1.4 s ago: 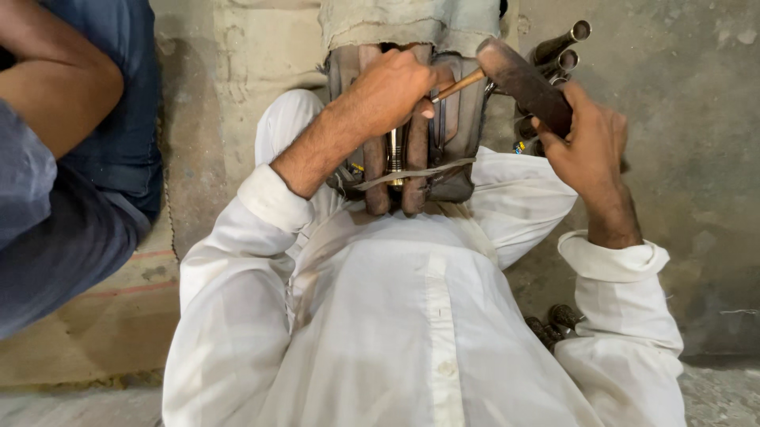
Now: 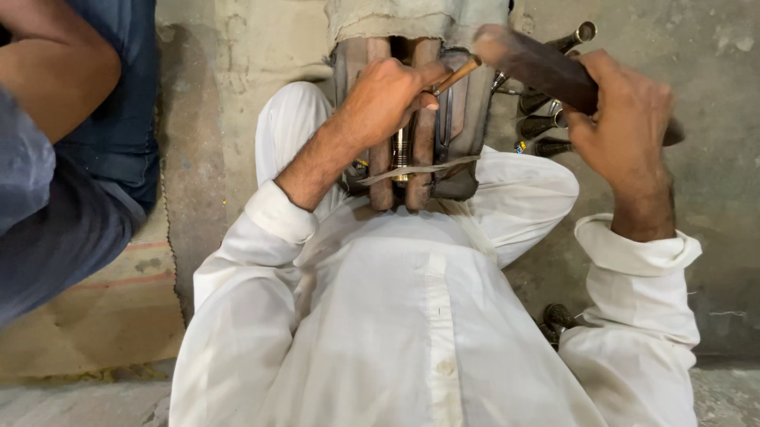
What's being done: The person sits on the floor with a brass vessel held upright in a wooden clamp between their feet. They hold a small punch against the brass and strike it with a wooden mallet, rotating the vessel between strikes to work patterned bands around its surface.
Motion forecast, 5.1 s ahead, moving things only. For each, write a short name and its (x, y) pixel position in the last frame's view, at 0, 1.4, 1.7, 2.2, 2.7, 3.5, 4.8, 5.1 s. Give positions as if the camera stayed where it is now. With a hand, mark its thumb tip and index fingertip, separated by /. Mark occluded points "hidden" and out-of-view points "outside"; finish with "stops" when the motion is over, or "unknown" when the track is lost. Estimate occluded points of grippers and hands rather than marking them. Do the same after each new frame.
dark wooden mallet stick: (572, 83) (570, 51) (577, 18) (566, 5) (564, 21) (589, 89) outside (558, 5)
small wooden-handled punch: (446, 82) (420, 75) (411, 68) (397, 70) (404, 73) (446, 90) (401, 73) (393, 83)
left hand: (439, 104)/(444, 73) (422, 98)/(411, 77) (420, 95)/(405, 77) (413, 97)/(399, 76) (417, 101)/(405, 73) (439, 112)/(443, 84) (417, 100)/(403, 78) (413, 101)/(397, 82)
right hand: (568, 104)/(579, 72) (560, 70)/(558, 32) (569, 46)/(559, 13) (572, 43)/(555, 15) (582, 54)/(568, 22) (581, 103)/(588, 71) (534, 20)/outside unknown

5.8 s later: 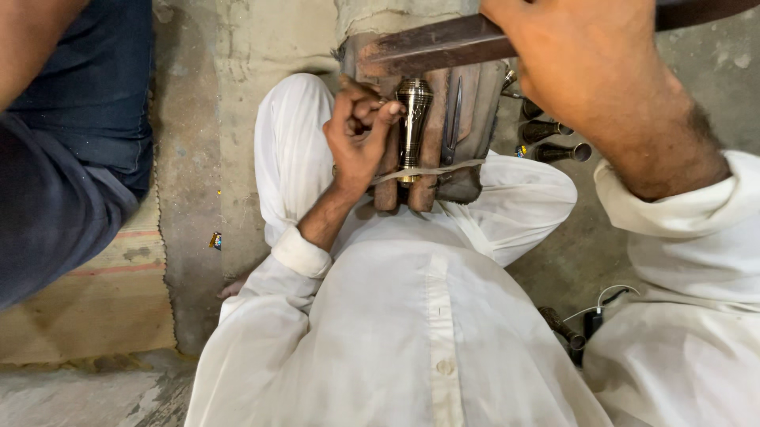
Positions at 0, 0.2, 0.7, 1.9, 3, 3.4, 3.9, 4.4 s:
dark wooden mallet stick: (558, 26) (519, 74) (500, 150) (565, 50) (574, 103) (570, 92) (548, 96) (566, 73)
small wooden-handled punch: (370, 96) (353, 92) (383, 111) (417, 101) (441, 104) (439, 106) (387, 102) (397, 106)
left hand: (394, 103)/(376, 94) (380, 112)/(366, 93) (400, 131)/(386, 109) (420, 121)/(410, 93) (430, 121)/(430, 99) (433, 127)/(434, 101) (407, 119)/(389, 105) (412, 122)/(398, 109)
right hand: (522, 42)/(508, 15) (512, 100)/(521, 75) (481, 176)/(486, 153) (558, 72)/(551, 35) (561, 123)/(568, 90) (563, 114)/(575, 73) (543, 103)/(541, 77) (551, 82)/(530, 56)

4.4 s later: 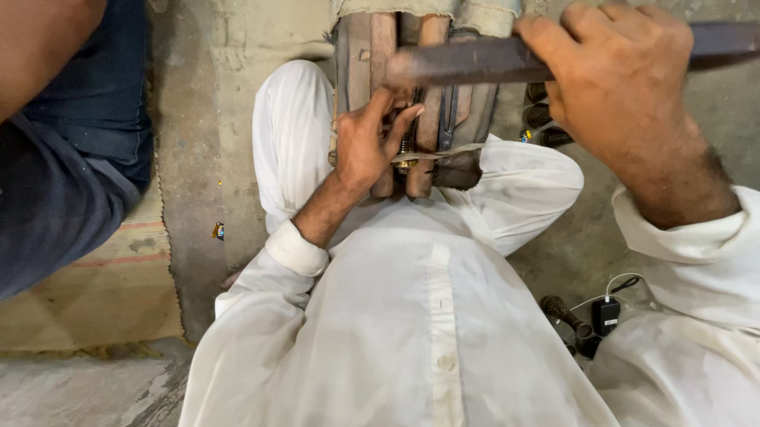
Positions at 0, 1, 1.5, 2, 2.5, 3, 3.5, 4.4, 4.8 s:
dark wooden mallet stick: (576, 55) (579, 84) (564, 110) (530, 75) (467, 52) (417, 50) (518, 43) (583, 71) (557, 91)
small wooden-handled punch: (401, 93) (450, 87) (455, 94) (390, 91) (357, 78) (368, 84) (398, 92) (427, 92) (433, 78)
left hand: (417, 109)/(402, 96) (435, 107)/(443, 85) (440, 110)/(446, 88) (407, 107)/(389, 92) (384, 95)/(365, 74) (390, 105)/(376, 80) (416, 111)/(399, 98) (426, 114)/(420, 84) (429, 111)/(426, 74)
right hand: (560, 65)/(539, 37) (575, 106)/(588, 74) (556, 122)/(576, 94) (528, 89)/(529, 62) (460, 75)/(468, 41) (398, 91)/(422, 63) (509, 76)/(522, 43) (569, 81)/(571, 52) (536, 113)/(556, 88)

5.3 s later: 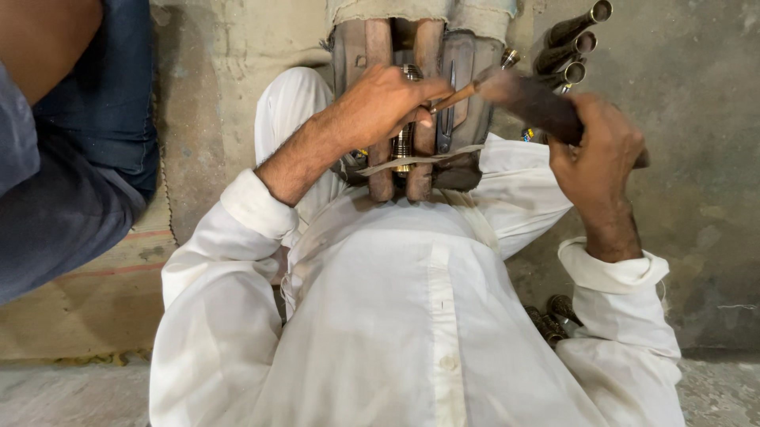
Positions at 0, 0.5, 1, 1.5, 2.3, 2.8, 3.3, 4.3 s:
dark wooden mallet stick: (560, 116) (563, 81) (544, 29) (575, 51) (538, 76) (573, 100) (557, 92) (555, 73)
small wooden-handled punch: (449, 101) (434, 97) (409, 87) (387, 91) (442, 88) (461, 95) (438, 88) (406, 106)
left hand: (436, 122)/(444, 91) (430, 119)/(426, 93) (415, 113)/(404, 79) (406, 106)/(389, 90) (439, 110)/(440, 77) (444, 117)/(453, 86) (431, 108)/(435, 78) (415, 116)/(403, 102)
right hand: (552, 123)/(569, 107) (555, 97)/(570, 72) (549, 59)/(551, 25) (553, 64)/(542, 37) (533, 93)/(547, 70) (569, 124)/(583, 99) (550, 104)/(564, 83) (548, 77)/(546, 58)

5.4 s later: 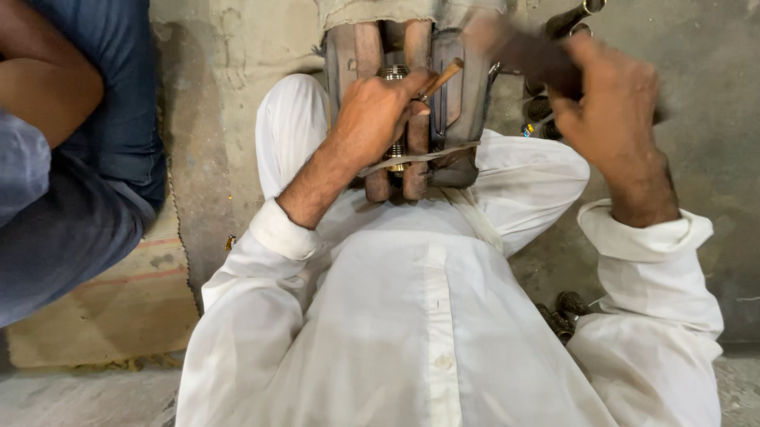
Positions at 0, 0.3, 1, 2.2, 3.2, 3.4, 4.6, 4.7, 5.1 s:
dark wooden mallet stick: (560, 69) (560, 84) (550, 41) (489, 194) (499, 152) (515, 160) (535, 115) (540, 115) (532, 139)
small wooden-handled punch: (435, 84) (439, 83) (415, 83) (418, 60) (337, 72) (347, 69) (450, 85) (450, 88) (442, 81)
left hand: (426, 107)/(426, 79) (430, 103)/(434, 73) (416, 110)/(406, 77) (430, 92)/(411, 52) (358, 90)/(352, 72) (370, 89)/(362, 65) (432, 102)/(443, 76) (432, 105)/(439, 80) (432, 97)/(440, 73)
right hand: (551, 86)/(558, 54) (546, 93)/(563, 62) (540, 71)/(557, 46) (454, 151)/(454, 138) (482, 145)/(478, 133) (500, 151)/(491, 137) (523, 126)/(544, 98) (519, 132)/(539, 107) (520, 148)/(534, 123)

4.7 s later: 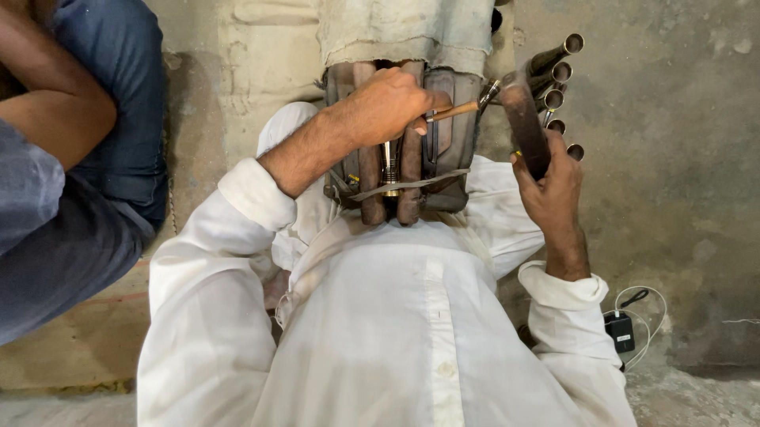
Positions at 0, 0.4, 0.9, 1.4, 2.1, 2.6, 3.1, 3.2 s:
dark wooden mallet stick: (531, 140) (523, 163) (541, 121) (553, 84) (555, 60) (557, 67) (561, 124) (583, 137)
small wooden-handled punch: (444, 114) (436, 107) (441, 103) (426, 89) (383, 94) (424, 90) (445, 110) (439, 101)
left hand: (426, 129)/(434, 106) (426, 122)/(434, 99) (430, 120)/(437, 92) (423, 111)/(415, 87) (398, 105)/(380, 98) (424, 116)/(414, 92) (435, 125)/(441, 102) (429, 120)/(436, 96)
right hand: (511, 156)/(530, 133) (512, 171)/(525, 147) (537, 138)/(552, 112) (542, 99)/(551, 57) (529, 75)/(514, 45) (546, 98)/(561, 68) (567, 142)/(572, 115) (566, 147)/(567, 117)

